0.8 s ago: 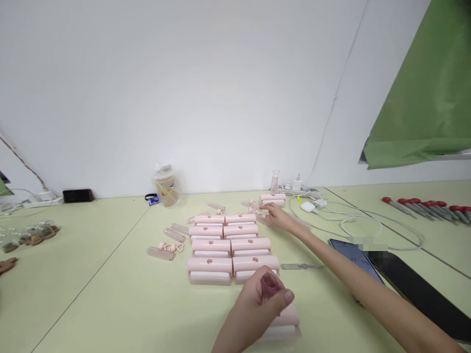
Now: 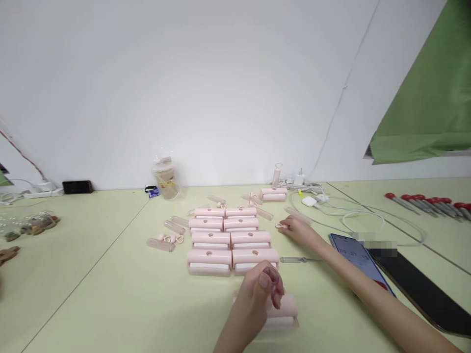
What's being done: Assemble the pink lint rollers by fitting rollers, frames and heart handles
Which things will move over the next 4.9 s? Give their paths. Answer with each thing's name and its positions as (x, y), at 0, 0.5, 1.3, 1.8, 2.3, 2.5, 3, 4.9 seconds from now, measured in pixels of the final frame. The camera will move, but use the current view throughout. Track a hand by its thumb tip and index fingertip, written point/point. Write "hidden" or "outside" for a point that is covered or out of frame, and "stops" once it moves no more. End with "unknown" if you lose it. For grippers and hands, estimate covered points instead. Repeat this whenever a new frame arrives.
pink lint roller body: (271, 313) (266, 307) (263, 306) (260, 306) (263, 308) (263, 309) (262, 308) (275, 197)
translucent pink handle tube: (271, 288) (267, 283) (270, 289) (271, 287) (272, 286) hidden hidden (280, 178)
pink heart handle cap: (280, 226) (275, 244) (272, 264) (274, 269) (272, 268) (274, 269) (275, 268) (283, 167)
left hand: (261, 268)/(279, 293) (245, 258)/(277, 288) (253, 263)/(277, 281) (276, 267)/(272, 264) (267, 278)/(271, 273) (278, 272)/(273, 269) (276, 271)/(272, 271) (201, 267)/(215, 278)
right hand: (277, 225)/(277, 226) (274, 245)/(271, 242) (266, 276)/(258, 270) (269, 272)/(262, 276) (268, 276)/(252, 260) (265, 269)/(248, 279) (266, 271)/(250, 271) (273, 195)/(273, 188)

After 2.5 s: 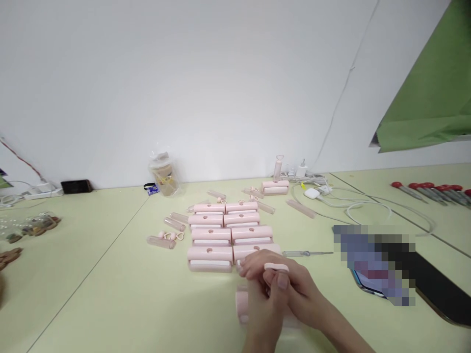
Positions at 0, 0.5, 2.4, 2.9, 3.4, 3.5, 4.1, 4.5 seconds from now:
pink lint roller body: (265, 307) (263, 307) (277, 191) stops
pink lint roller body: (254, 253) (254, 253) (254, 253) (260, 272) (266, 295) (267, 300) (267, 295) (267, 295)
translucent pink handle tube: (266, 208) (266, 208) (266, 208) (266, 208) (265, 208) (264, 207) (286, 262) (275, 276)
pink heart handle cap: (276, 269) (277, 267) (284, 159) stops
left hand: (280, 270)/(274, 266) (278, 270)/(274, 268) (200, 265)/(216, 275) (230, 276)/(234, 272) unknown
right hand: (267, 269)/(249, 279) (267, 269)/(251, 270) (274, 188)/(274, 181) (273, 279)/(269, 267) (265, 205)/(265, 201) (264, 204)/(264, 201) (292, 248)/(286, 244) (277, 280)/(271, 273)

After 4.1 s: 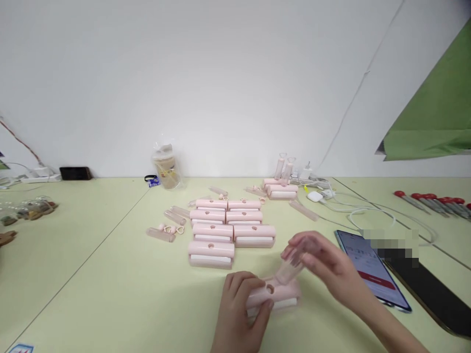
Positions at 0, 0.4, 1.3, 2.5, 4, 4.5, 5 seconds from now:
pink lint roller body: (272, 295) (272, 296) (274, 299) (284, 301) (271, 296) (273, 301) (275, 301)
translucent pink handle tube: (294, 263) (282, 276) (278, 278) (284, 283) hidden hidden (284, 279)
pink heart handle cap: hidden hidden hidden (302, 261) (293, 267) (291, 263) (288, 262)
left hand: (263, 299)/(268, 289) (264, 302)/(268, 290) (307, 298)/(283, 256) (268, 262)/(296, 269) (293, 264)/(286, 271) (286, 262)/(282, 271) (262, 256)/(284, 275)
right hand: (300, 249)/(292, 244) (283, 280)/(277, 273) (272, 204)/(268, 206) (287, 265)/(275, 261) (288, 274)/(275, 270) (285, 269)/(272, 263) (272, 266)/(268, 272)

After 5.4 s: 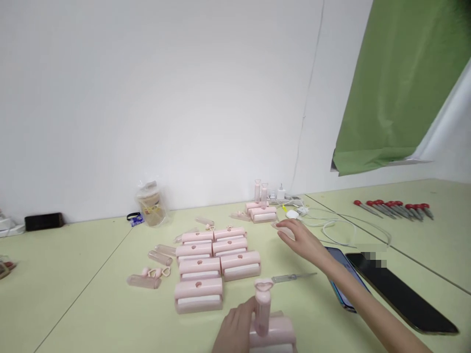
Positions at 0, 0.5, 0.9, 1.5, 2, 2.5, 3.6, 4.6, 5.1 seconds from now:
pink lint roller body: (266, 334) (282, 235) (265, 226) (268, 221) stops
pink lint roller body: (199, 294) (199, 294) (199, 294) (199, 294) (202, 295) (261, 306) (258, 311) stops
translucent pink handle tube: (263, 313) (277, 201) (266, 209) (268, 203) stops
translucent pink handle tube: (278, 227) (289, 237) (296, 243) (291, 244) (274, 231) (260, 266) (238, 266) (235, 270) (248, 277)
pink heart handle cap: (263, 287) (273, 177) (267, 200) (269, 192) stops
left hand: (271, 348)/(264, 310) (286, 220)/(277, 208) (270, 215)/(265, 210) (253, 215)/(248, 204) (195, 312)/(202, 286) (256, 339)/(252, 296) (260, 341)/(256, 302) stops
right hand: (281, 232)/(277, 228) (285, 239)/(286, 234) (295, 251)/(297, 249) (302, 249)/(299, 250) (289, 224)/(285, 225) (271, 259)/(269, 262) (252, 266)/(259, 279) (247, 280)/(257, 289) (246, 277)/(255, 288)

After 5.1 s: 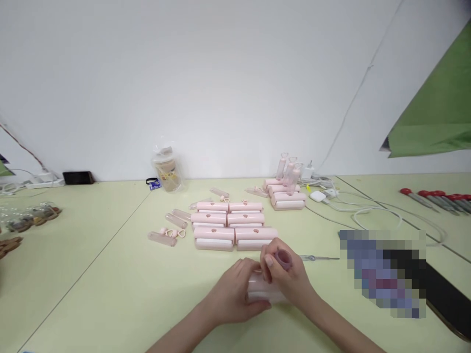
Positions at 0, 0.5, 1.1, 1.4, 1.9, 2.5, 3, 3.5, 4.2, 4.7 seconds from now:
translucent pink handle tube: (280, 264) (279, 266) (266, 262) (272, 267) (272, 262) (273, 263) (271, 263) hidden hidden (273, 268)
pink heart handle cap: (179, 233) (178, 231) (212, 210) (279, 233) (276, 241) (275, 242) (274, 243) (274, 243) (271, 246) (272, 247)
left hand: (267, 309)/(265, 274) (178, 229)/(182, 230) (214, 219)/(209, 212) (279, 249)/(257, 233) (282, 273)/(284, 268) (282, 271)/(287, 271) (281, 270)/(286, 272) (287, 248)/(280, 255) (276, 249)/(272, 251) (269, 247)/(274, 271)
right hand: (262, 253)/(270, 265) (258, 267)/(269, 269) (267, 248)/(255, 244) (276, 237)/(258, 227) (269, 242)/(257, 248) (271, 242)/(261, 252) (270, 245)/(263, 257) (267, 246)/(256, 251) (267, 253)/(249, 251) (272, 253)/(249, 248)

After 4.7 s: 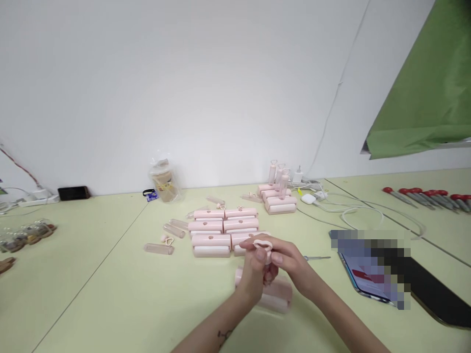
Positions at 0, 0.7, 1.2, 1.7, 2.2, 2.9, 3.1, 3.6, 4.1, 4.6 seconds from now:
pink lint roller body: (263, 290) (265, 293) (266, 295) (265, 292) (264, 292) (295, 222) stops
pink lint roller body: (211, 245) (211, 245) (211, 245) (211, 245) (211, 245) (211, 246) (211, 246) (212, 265) (239, 285) (263, 295)
translucent pink handle tube: (267, 269) hidden hidden hidden (263, 272) (299, 204) (299, 202) stops
translucent pink handle tube: (250, 197) (250, 197) (250, 197) (250, 197) (250, 197) (250, 197) (250, 197) (249, 197) (260, 216) (279, 251)
pink heart handle cap: (263, 247) (267, 248) (268, 252) (268, 245) (266, 249) (304, 188) stops
left hand: (260, 248)/(268, 271) (269, 242)/(266, 269) (268, 248)/(271, 269) (266, 245)/(265, 273) (249, 237)/(271, 274) (200, 250)/(204, 235) (203, 252)/(207, 236) (202, 276)/(206, 259) (232, 305)/(232, 275) (259, 313)/(255, 282)
right hand: (263, 252)/(243, 250) (257, 253)/(236, 263) (256, 257)/(242, 275) (255, 254)/(245, 267) (257, 259)/(252, 255) (298, 189)/(296, 188) (299, 190)/(304, 181) (251, 183)/(250, 180) unknown

